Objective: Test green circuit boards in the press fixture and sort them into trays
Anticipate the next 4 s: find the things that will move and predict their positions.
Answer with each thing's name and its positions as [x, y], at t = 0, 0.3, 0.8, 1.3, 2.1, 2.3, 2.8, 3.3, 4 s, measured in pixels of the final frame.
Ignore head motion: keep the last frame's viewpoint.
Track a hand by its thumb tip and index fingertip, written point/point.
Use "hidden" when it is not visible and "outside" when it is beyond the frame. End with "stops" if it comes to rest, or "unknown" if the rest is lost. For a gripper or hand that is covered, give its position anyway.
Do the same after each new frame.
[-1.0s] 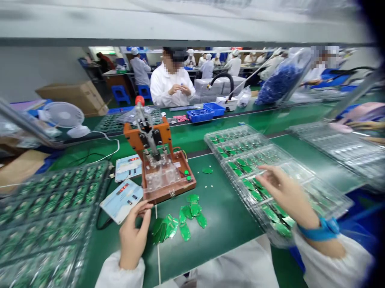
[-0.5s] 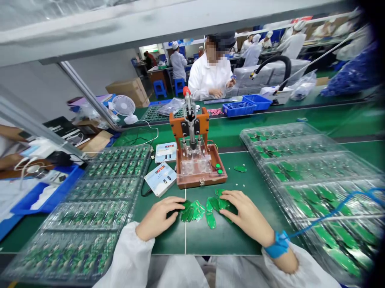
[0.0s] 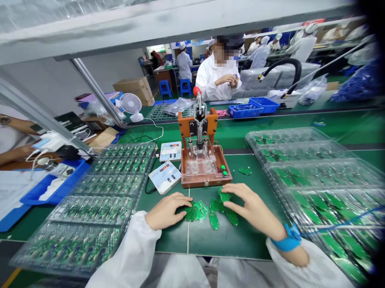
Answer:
red-handled press lever: [197, 91] [197, 91] [197, 91] [197, 91] [196, 92] [198, 79] [202, 138] stops
green oval circuit board: [224, 196] [209, 168] [207, 168] stops
green oval circuit board: hidden [188, 210] [189, 175] [195, 168] stops
left hand: [183, 213]/[192, 208] [184, 214]/[191, 208] [189, 179]/[190, 175] [194, 172]/[195, 169] [211, 203]/[214, 198] [211, 202]/[213, 198] [211, 200]/[213, 198] [212, 201]/[213, 198] [176, 169]/[175, 154]
right hand: [225, 201]/[221, 192] [209, 172]/[207, 165] [206, 171]/[204, 165] [214, 159]/[211, 156] [190, 75]/[193, 87] [193, 66]/[187, 73] [207, 146]/[193, 133] [208, 153]/[198, 140] [207, 154]/[200, 139]

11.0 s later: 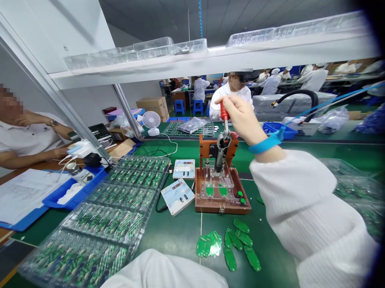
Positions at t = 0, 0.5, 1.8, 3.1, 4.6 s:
red-handled press lever: [224, 110] [220, 118] stops
green oval circuit board: [223, 191] [223, 191] [313, 238] hidden hidden
green oval circuit board: [209, 191] [209, 191] [310, 238] hidden hidden
green oval circuit board: [252, 258] [252, 258] [252, 258] [252, 258] [248, 213]
green oval circuit board: hidden hidden hidden [208, 239] [211, 191]
right hand: [224, 98]/[215, 105] [240, 132]/[240, 126] [309, 232]/[304, 229] [280, 250]/[270, 246] [249, 210]/[243, 203]

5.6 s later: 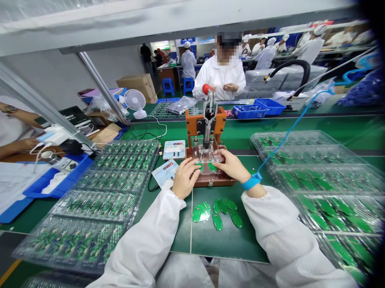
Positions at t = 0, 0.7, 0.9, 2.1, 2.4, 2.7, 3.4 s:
red-handled press lever: [206, 89] [210, 76] [213, 102] [213, 138] stops
left hand: [198, 170]/[201, 168] [218, 200]/[216, 196] [218, 200]/[217, 197] [213, 192]/[210, 194] [180, 172]/[180, 155] unknown
right hand: [215, 161]/[215, 155] [206, 61]/[199, 64] [220, 100]/[206, 81] [218, 150]/[212, 140] stops

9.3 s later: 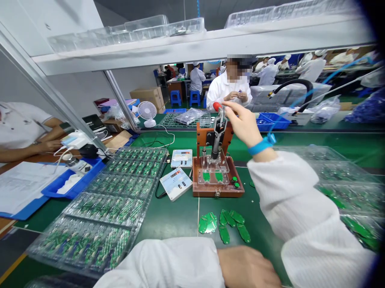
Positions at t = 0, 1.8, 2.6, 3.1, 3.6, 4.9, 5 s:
green oval circuit board: hidden [238, 216] [238, 216] [238, 216] [238, 216] [220, 177] [221, 178]
green oval circuit board: hidden hidden hidden hidden [204, 224] [206, 177] [207, 177]
left hand: outside [215, 196]/[215, 196] unknown

